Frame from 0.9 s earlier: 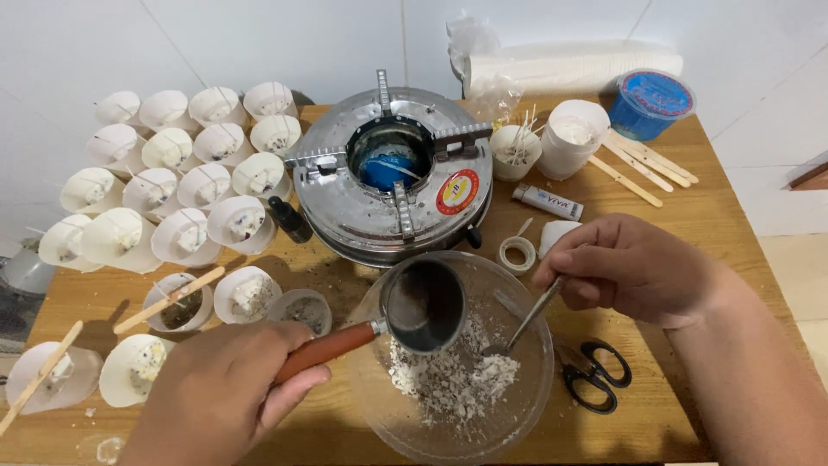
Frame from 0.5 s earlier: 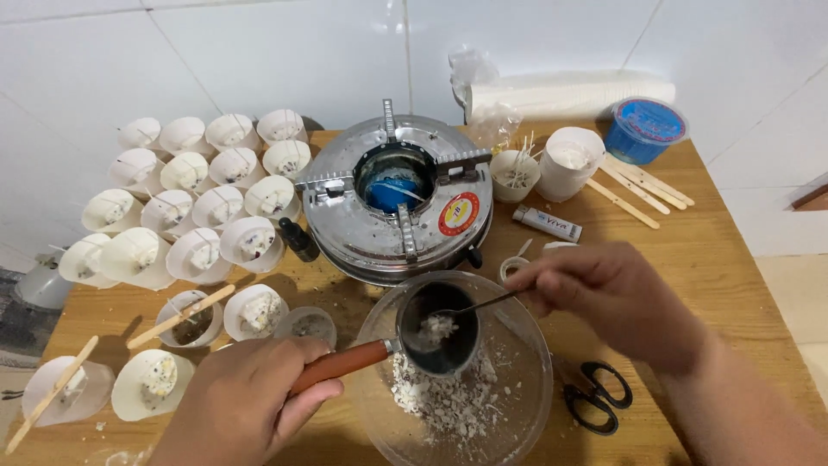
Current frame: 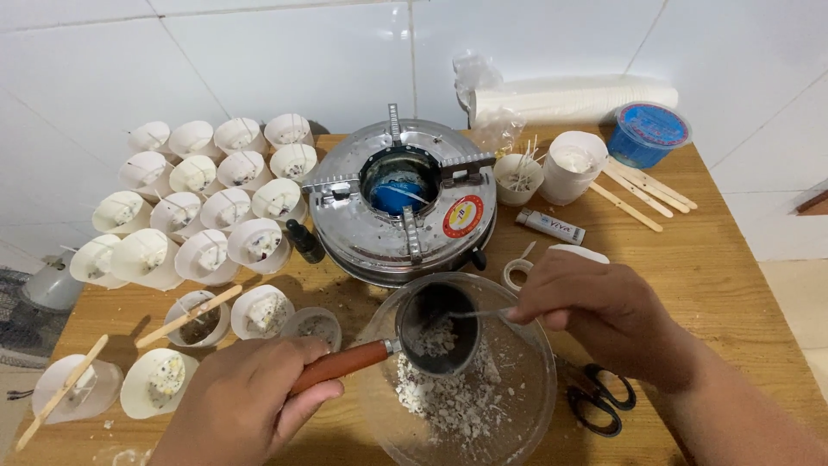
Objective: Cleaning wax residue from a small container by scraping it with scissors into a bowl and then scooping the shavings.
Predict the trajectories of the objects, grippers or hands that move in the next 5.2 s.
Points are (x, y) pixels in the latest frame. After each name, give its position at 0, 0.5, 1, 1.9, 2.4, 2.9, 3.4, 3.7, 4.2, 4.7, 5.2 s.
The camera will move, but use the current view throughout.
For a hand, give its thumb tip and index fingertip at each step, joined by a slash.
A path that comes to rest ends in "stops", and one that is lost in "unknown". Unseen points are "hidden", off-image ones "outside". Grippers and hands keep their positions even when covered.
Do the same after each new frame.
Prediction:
small metal pot with wooden handle: (431, 330) (417, 324) (411, 324) (411, 324) (414, 327) (434, 337) (439, 336) (439, 338) (439, 340) (408, 321) (405, 319)
metal spoon: (489, 313) (535, 303) (510, 333) (506, 371) (520, 372) (500, 312) (506, 318) (502, 328) (516, 322) (485, 347) (469, 332)
left hand: (336, 390)/(321, 347) (316, 388)/(300, 347) (314, 390)/(294, 355) (313, 390)/(289, 357) (314, 392)/(300, 357) (338, 390)/(323, 354) (337, 389)/(325, 349) (341, 391)/(324, 354) (340, 395)/(328, 354) (293, 385)/(285, 352) (302, 381)/(289, 349)
right hand: (551, 317)/(512, 319) (624, 232)/(593, 265) (530, 294)/(518, 326) (535, 342)/(517, 357) (540, 323)/(527, 343) (556, 266)/(526, 282) (575, 310)/(548, 321) (568, 325)/(539, 334) (606, 298)/(578, 311) (540, 327)/(510, 335) (511, 328)/(484, 328)

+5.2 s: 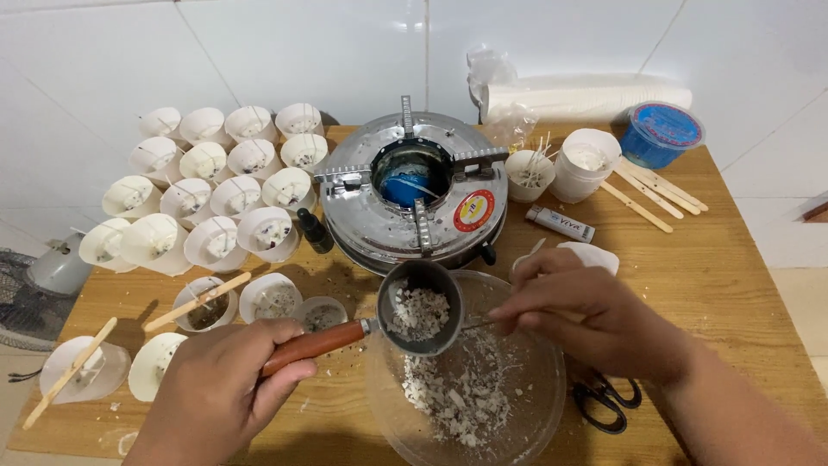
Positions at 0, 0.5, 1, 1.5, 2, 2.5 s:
small metal pot with wooden handle: (413, 311) (414, 311) (415, 310) (416, 310) (436, 329) (435, 332)
metal spoon: (479, 324) (482, 315) (468, 349) (484, 378) (522, 344) (516, 307)
left hand: (309, 368)/(297, 336) (312, 369)/(299, 340) (315, 368)/(300, 336) (315, 368)/(302, 335) (339, 378)/(324, 348) (337, 380)/(327, 347)
right hand: (521, 321)/(493, 321) (510, 304)/(504, 308) (502, 333)/(490, 340) (508, 342)/(504, 353) (564, 285)/(560, 312) (598, 286)/(571, 285)

